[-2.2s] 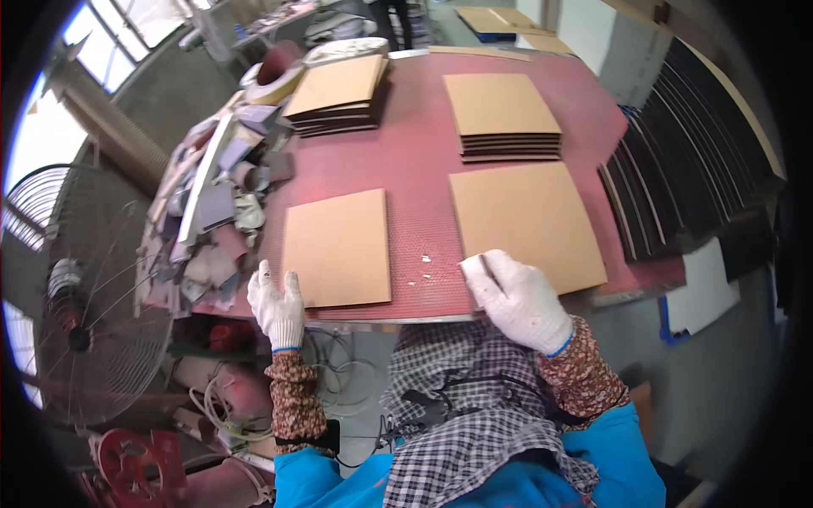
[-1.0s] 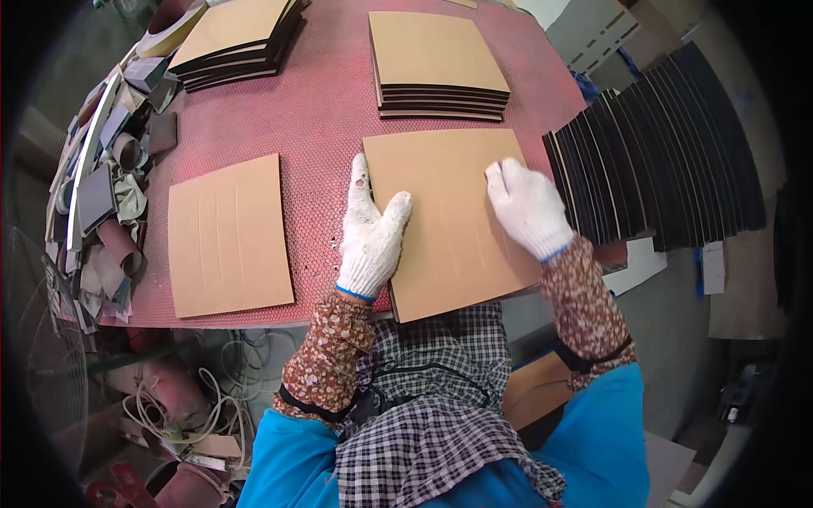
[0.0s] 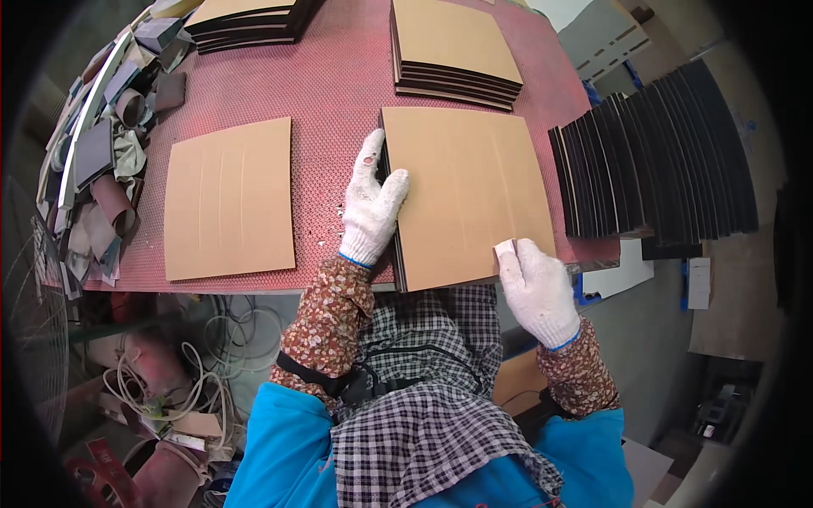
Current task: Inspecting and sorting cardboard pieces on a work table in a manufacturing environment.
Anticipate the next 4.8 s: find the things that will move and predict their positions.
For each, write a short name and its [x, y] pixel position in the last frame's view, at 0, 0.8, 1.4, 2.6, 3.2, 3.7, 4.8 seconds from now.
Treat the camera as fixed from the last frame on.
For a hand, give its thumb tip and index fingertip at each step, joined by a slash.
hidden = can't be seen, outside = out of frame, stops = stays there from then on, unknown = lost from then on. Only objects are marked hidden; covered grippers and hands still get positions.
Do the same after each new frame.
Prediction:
small white sanding block: [504, 250] [483, 150] [486, 252] [477, 232] [519, 261] [515, 256] [525, 241]
left hand: [405, 174]/[378, 133] [407, 177]/[382, 137] [410, 176]/[385, 136] [408, 173]/[381, 133] [429, 217]/[430, 162] [496, 262]/[499, 245] [405, 195]/[377, 154]
right hand: [504, 250]/[513, 260] [482, 152]/[493, 160] [487, 254]/[494, 261] [475, 230]/[486, 238] [527, 247]/[512, 263] [550, 246]/[509, 274] [524, 244]/[530, 245]

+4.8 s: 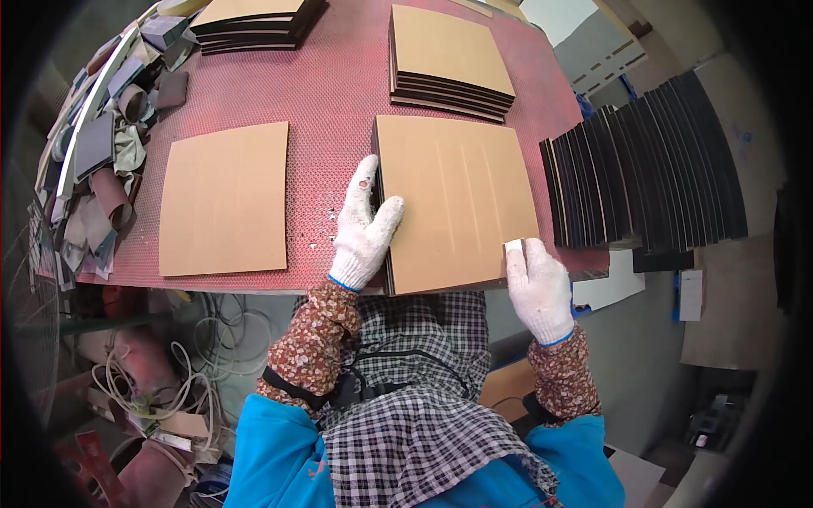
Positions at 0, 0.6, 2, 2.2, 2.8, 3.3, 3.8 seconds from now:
small white sanding block: [513, 249] [494, 145] [473, 146] [489, 219] [471, 248] [451, 138] [471, 261]
right hand: [512, 251]/[518, 253] [492, 145]/[503, 152] [472, 146]/[485, 155] [485, 223]/[496, 228] [468, 246]/[477, 252] [449, 135]/[462, 145] [473, 261]/[483, 266]

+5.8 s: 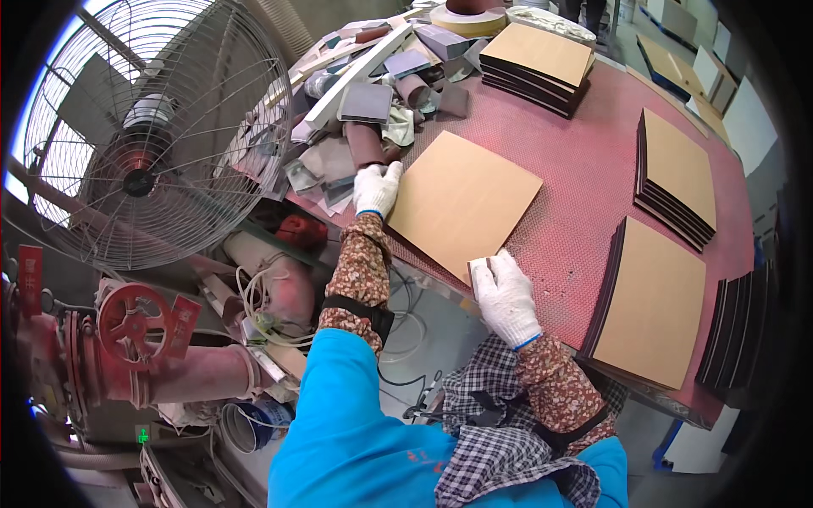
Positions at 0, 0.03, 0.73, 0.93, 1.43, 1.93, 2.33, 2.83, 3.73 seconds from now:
small white sanding block: [479, 267] [478, 267] [609, 365] [665, 380] [663, 365] [675, 313] [683, 269] [658, 373] [673, 261]
left hand: [396, 163]/[387, 172] [393, 160]/[383, 170] [420, 165]/[409, 160] [587, 217]/[573, 192] [627, 237]/[616, 208] [624, 241]/[618, 212] stops
right hand: [480, 267]/[476, 267] [479, 267]/[475, 266] [604, 375]/[604, 360] [664, 378]/[659, 388] [662, 366]/[664, 371] [674, 314]/[677, 322] [683, 269]/[686, 278] [658, 373]/[660, 379] [673, 261]/[677, 269]

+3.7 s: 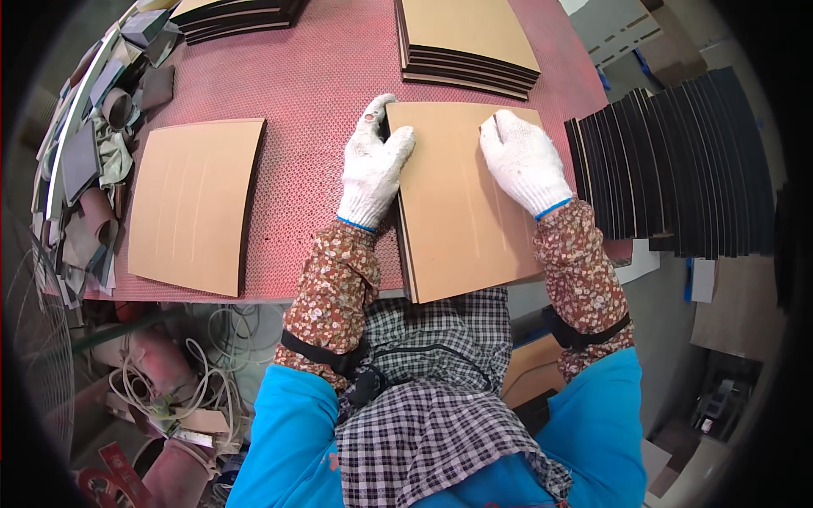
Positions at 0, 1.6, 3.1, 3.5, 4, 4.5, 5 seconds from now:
small white sanding block: [488, 124] [460, 121] [458, 235] [250, 272] [222, 254] [225, 246] [227, 261]
tan grooved square board: [471, 197] [471, 197] [359, 197] [195, 209] [192, 196] [192, 186] [194, 189]
left hand: [409, 132]/[389, 99] [411, 129]/[391, 99] [259, 209]/[259, 193] [150, 229]/[142, 225] [135, 225]/[136, 220] stops
right hand: [487, 126]/[498, 131] [459, 125]/[472, 131] [467, 229]/[458, 228] [248, 269]/[256, 265] [220, 260]/[227, 244] [225, 253]/[232, 243] [224, 259]/[242, 249]

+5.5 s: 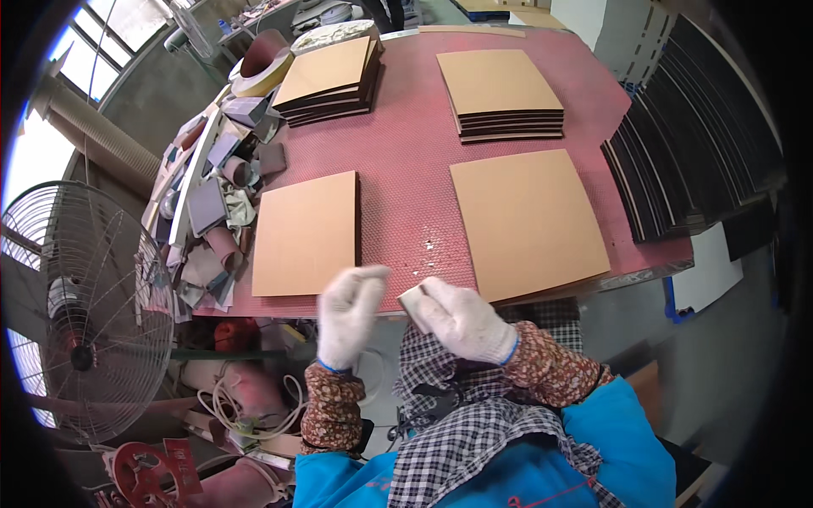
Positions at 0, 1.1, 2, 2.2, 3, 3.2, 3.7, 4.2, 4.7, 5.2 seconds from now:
small white sanding block: [413, 302] [578, 256] [547, 170] [548, 175] [555, 256] [538, 200] [547, 219] [540, 271] [508, 176] [527, 227]
left hand: [373, 280]/[375, 276] [451, 164]/[428, 148] [460, 170]/[465, 161] [461, 169]/[466, 161] stops
right hand: [415, 305]/[416, 308] [574, 259]/[580, 258] [544, 173]/[556, 177] [547, 177]/[558, 182] [552, 256]/[560, 257] [535, 204]/[545, 207] [544, 226]/[554, 225] [536, 275]/[548, 279] [507, 185]/[519, 184] [525, 228]/[537, 232]

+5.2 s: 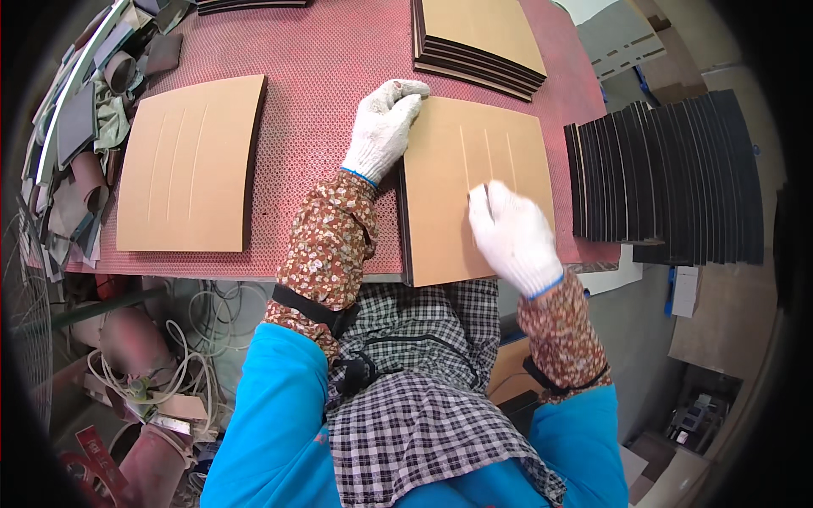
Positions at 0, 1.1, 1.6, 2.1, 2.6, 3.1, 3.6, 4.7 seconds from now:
small white sanding block: [478, 194] [422, 234] [243, 228] [227, 213] [401, 259] [516, 243] [510, 187] [497, 245]
tan grooved square board: [479, 188] [326, 189] [191, 171] [186, 163] stops
left hand: [416, 98]/[426, 91] [217, 196]/[220, 182] [132, 217]/[135, 210] [120, 213]/[129, 208] [205, 196]/[182, 166] [418, 151]/[385, 110] [424, 161]/[398, 113] [427, 158]/[400, 114]
right hand: [476, 197]/[487, 202] [428, 228]/[421, 239] [240, 237]/[233, 215] [232, 230]/[222, 202] [408, 271]/[403, 247] [517, 244]/[523, 250] [509, 186]/[518, 195] [497, 245]/[505, 252]

